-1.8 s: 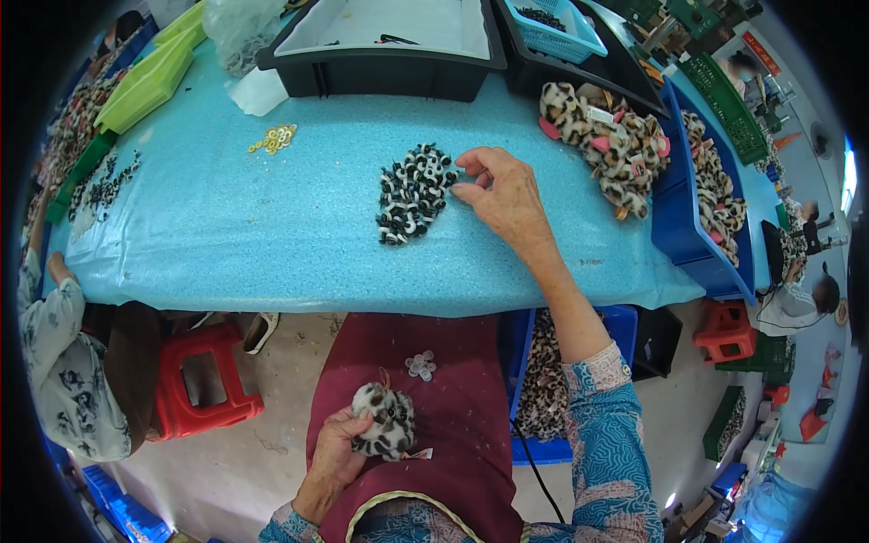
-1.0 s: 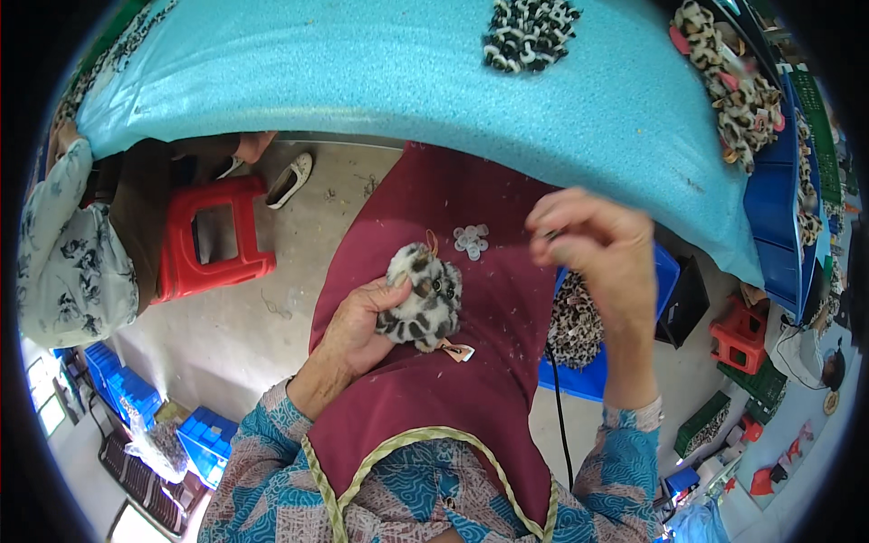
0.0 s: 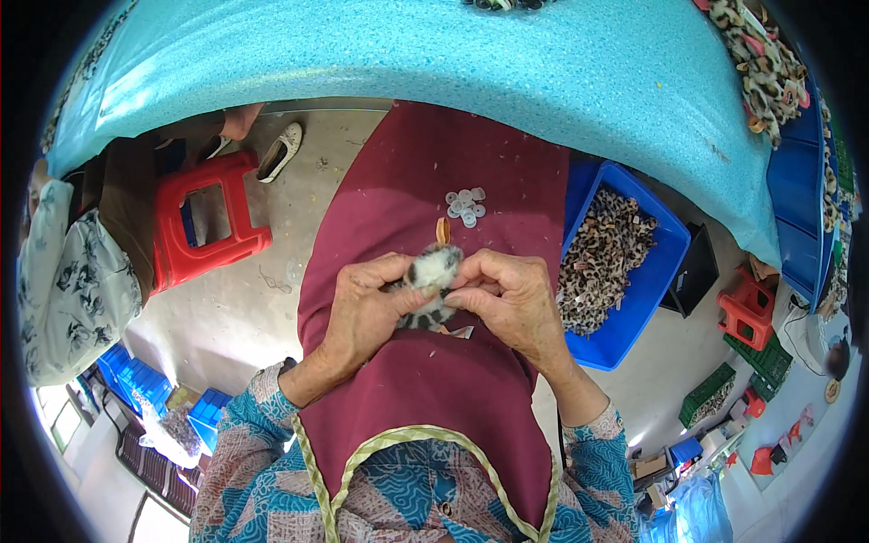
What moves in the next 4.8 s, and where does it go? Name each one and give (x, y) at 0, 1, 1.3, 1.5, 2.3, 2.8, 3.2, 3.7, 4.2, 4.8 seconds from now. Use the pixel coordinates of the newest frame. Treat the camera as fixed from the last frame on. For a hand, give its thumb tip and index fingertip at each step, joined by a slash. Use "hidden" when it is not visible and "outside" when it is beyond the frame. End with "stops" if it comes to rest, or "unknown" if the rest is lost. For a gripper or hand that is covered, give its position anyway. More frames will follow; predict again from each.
leopard-print plush toy shell: (429, 285) (439, 292) (447, 307) (436, 345) (422, 376) (422, 374) (423, 374) (418, 366) (415, 359) (419, 349)
small white plastic washer: hidden hidden hidden hidden hidden (481, 193) (421, 357) (416, 338) hidden hidden
left hand: (430, 289)/(436, 272) (444, 304)/(444, 288) (437, 312)/(446, 286) (415, 342)/(431, 316) (405, 371)/(419, 360) (402, 374)/(415, 362) (397, 377)/(412, 360) (387, 356)/(407, 345) (389, 341)/(401, 330) (389, 343)/(407, 335)
right hand: (457, 295)/(458, 283) (460, 299)/(456, 292) (482, 275)/(474, 256) (456, 348)/(453, 321) (480, 261)/(474, 254) (494, 194)/(489, 181) (419, 328)/(408, 320) (427, 336)/(415, 320) (426, 343)/(419, 330) (468, 229)/(464, 217)

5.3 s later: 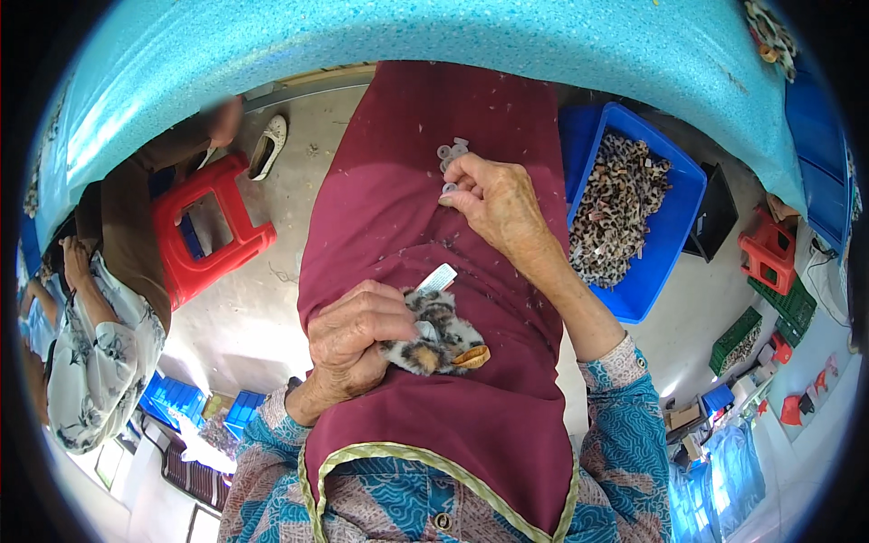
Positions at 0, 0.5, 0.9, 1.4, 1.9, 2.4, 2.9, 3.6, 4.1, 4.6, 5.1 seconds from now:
leopard-print plush toy shell: (433, 337) (431, 345) (426, 340) (419, 325) (406, 310) (406, 301) (586, 276) hidden hidden hidden hidden
leopard-print plush toy shell with pink patch: (773, 41) (773, 41) (773, 41) (773, 41) (773, 41) (773, 41) (773, 41) (790, 64) (556, 225) (480, 264) (478, 261)
small white plastic washer: (449, 189) (420, 311) (419, 312) hidden hidden hidden hidden hidden hidden hidden hidden
left hand: (402, 334)/(411, 328) (410, 338)/(410, 327) (404, 332)/(403, 318) (406, 310)/(417, 285) (408, 308)/(404, 286) (398, 298)/(402, 279) (479, 286)/(494, 222) (464, 229)/(464, 214) (509, 209)/(500, 166) (467, 278)/(454, 242) (457, 270)/(462, 247)
right hand: (447, 193)/(455, 182) (429, 307)/(421, 300) (430, 312)/(421, 304) (432, 304)/(428, 299) (411, 338)/(432, 312) (432, 319)/(441, 306) (611, 288)/(611, 276) (775, 72)/(773, 65) (566, 240)/(537, 196) (481, 276)/(472, 215) (486, 279)/(481, 231)

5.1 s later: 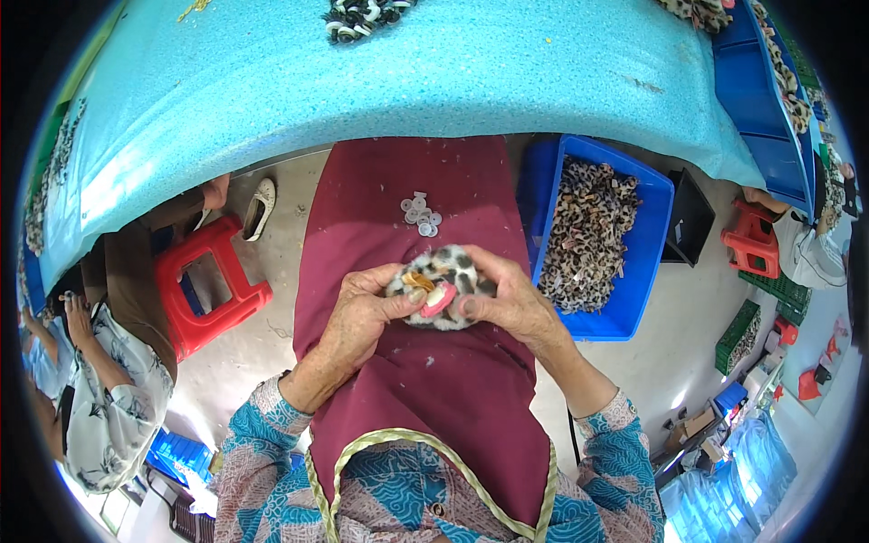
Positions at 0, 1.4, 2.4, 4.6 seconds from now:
leopard-print plush toy shell with pink patch: (441, 288) (431, 302) (436, 324) (417, 303)
left hand: (427, 299)/(431, 280) (437, 330)/(419, 296) (411, 336)/(405, 341) (401, 300)/(404, 329)
right hand: (450, 303)/(444, 264) (437, 317)/(430, 283) (422, 334)/(437, 310) (413, 306)/(422, 285)

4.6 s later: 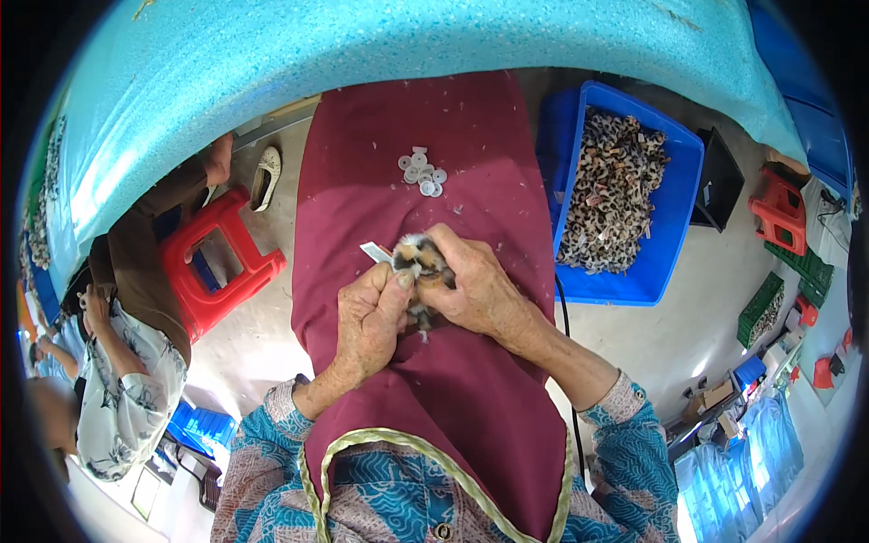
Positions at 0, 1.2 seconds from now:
leopard-print plush toy shell with pink patch: (421, 273) (404, 244)
left hand: (405, 269)/(410, 301) (419, 287)/(404, 295)
right hand: (418, 275)/(427, 251) (408, 247)/(415, 228)

